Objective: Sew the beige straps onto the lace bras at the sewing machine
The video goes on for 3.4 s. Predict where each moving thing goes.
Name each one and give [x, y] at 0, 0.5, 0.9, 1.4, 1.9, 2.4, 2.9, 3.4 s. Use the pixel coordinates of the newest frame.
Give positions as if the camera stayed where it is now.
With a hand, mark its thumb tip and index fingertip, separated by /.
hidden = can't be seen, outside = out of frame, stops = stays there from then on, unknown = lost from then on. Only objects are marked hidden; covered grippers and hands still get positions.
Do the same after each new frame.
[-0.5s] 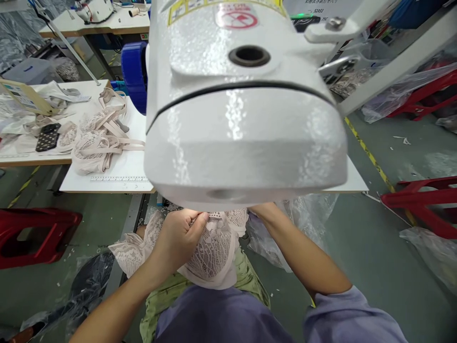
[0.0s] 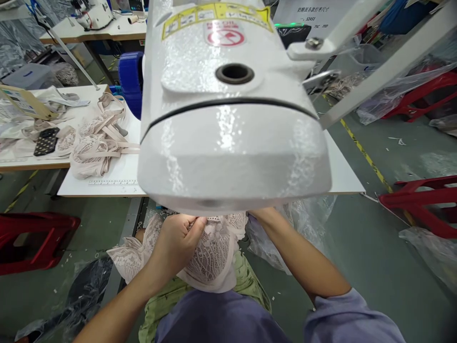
beige lace bra: [208, 251] [209, 243] [209, 236] [210, 236] [204, 240] [204, 238] [205, 238] [207, 235]
left hand: [204, 216]/[214, 214] [198, 221]/[206, 216] [193, 226]/[200, 219] [196, 230]/[202, 219] [223, 238]/[215, 213] [219, 234]/[216, 211] [219, 232]/[216, 210] [214, 234]/[211, 211]

